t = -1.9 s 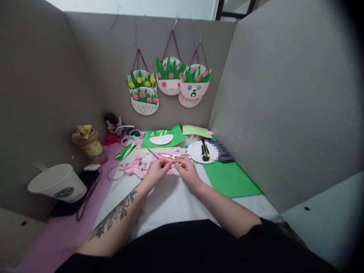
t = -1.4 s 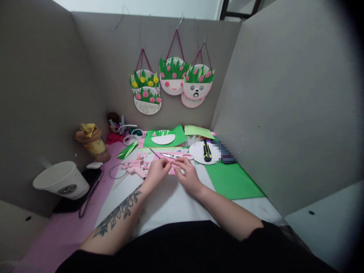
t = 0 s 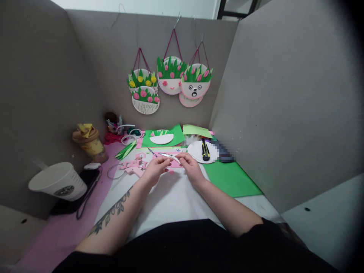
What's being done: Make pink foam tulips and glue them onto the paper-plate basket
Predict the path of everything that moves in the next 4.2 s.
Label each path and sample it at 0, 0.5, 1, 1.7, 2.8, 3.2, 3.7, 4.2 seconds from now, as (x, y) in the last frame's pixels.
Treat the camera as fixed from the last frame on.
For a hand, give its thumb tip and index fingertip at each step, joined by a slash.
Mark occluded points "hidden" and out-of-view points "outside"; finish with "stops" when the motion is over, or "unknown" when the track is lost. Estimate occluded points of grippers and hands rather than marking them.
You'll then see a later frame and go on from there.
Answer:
left hand: (172, 160)/(172, 160) (171, 158)/(171, 159) (171, 159)/(172, 160) (173, 160)/(173, 163) (175, 165)/(175, 168) stops
right hand: (180, 158)/(176, 158) (179, 159)/(175, 158) (178, 161)/(174, 159) (179, 159)/(175, 159) (176, 164)/(176, 166) (180, 159)/(181, 163) (177, 161)/(178, 165) (176, 163)/(174, 164)

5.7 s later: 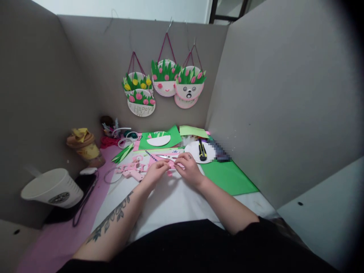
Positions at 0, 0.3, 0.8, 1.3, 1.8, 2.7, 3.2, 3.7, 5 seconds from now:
small pink foam petal: (172, 164) (172, 163) (170, 165) (168, 166) (169, 172) stops
left hand: (170, 166)/(170, 170) (169, 163)/(169, 162) (166, 163)/(166, 167) (163, 162)/(164, 166) (164, 168)/(166, 172) (168, 171)/(168, 173) stops
right hand: (176, 165)/(174, 165) (174, 163)/(176, 168) (172, 168)/(173, 171) (172, 168)/(172, 171) (175, 175)/(169, 178) stops

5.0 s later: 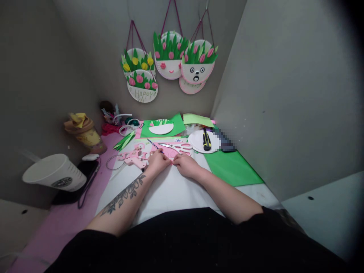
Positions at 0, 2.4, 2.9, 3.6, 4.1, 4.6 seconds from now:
small pink foam petal: (172, 162) (173, 153) (175, 154) (170, 160) (171, 158) (171, 154)
right hand: (178, 165)/(173, 167) (178, 154)/(175, 152) (179, 154)/(179, 157) (175, 162)/(172, 155) (175, 156)/(176, 150) (175, 156)/(173, 153)

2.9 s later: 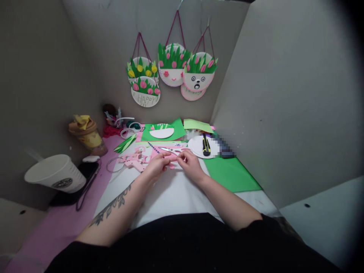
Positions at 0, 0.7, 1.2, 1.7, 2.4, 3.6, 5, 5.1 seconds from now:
small pink foam petal: (175, 158) (170, 164) (171, 162) stops
left hand: (172, 160)/(172, 154) (166, 169)/(170, 170) (169, 162)/(169, 165) (171, 160)/(170, 158) (173, 161)/(174, 162) (172, 160)/(172, 162) stops
right hand: (179, 158)/(179, 161) (175, 166)/(172, 160) (175, 161)/(176, 154) (175, 160)/(173, 157) (174, 159)/(174, 160) (177, 158)/(176, 161) stops

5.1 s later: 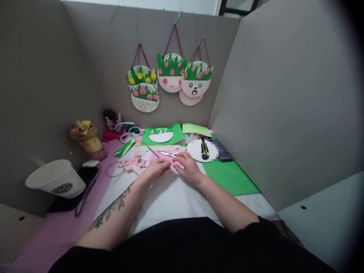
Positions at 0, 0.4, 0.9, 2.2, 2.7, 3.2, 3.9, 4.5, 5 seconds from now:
left hand: (171, 164)/(169, 167) (171, 162)/(170, 163) (169, 161)/(168, 164) (165, 175)/(168, 179) unknown
right hand: (176, 164)/(174, 162) (172, 167)/(173, 168) stops

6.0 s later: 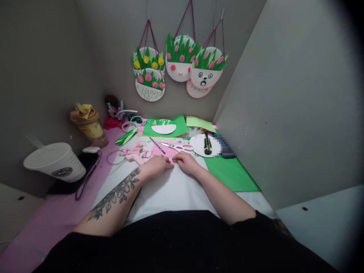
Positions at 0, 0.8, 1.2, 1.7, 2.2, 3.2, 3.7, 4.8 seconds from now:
small pink foam petal: (172, 162) (172, 162) (172, 162) (171, 160) (173, 155) (174, 153) stops
pink foam tulip cutout: (172, 162) (172, 162) (172, 162) (171, 162) (173, 156) (175, 154) stops
right hand: (178, 160)/(172, 161) (176, 164)/(170, 165) (176, 160)/(172, 158) (173, 160)/(175, 160) (173, 154)/(175, 157) (177, 152)/(178, 157) stops

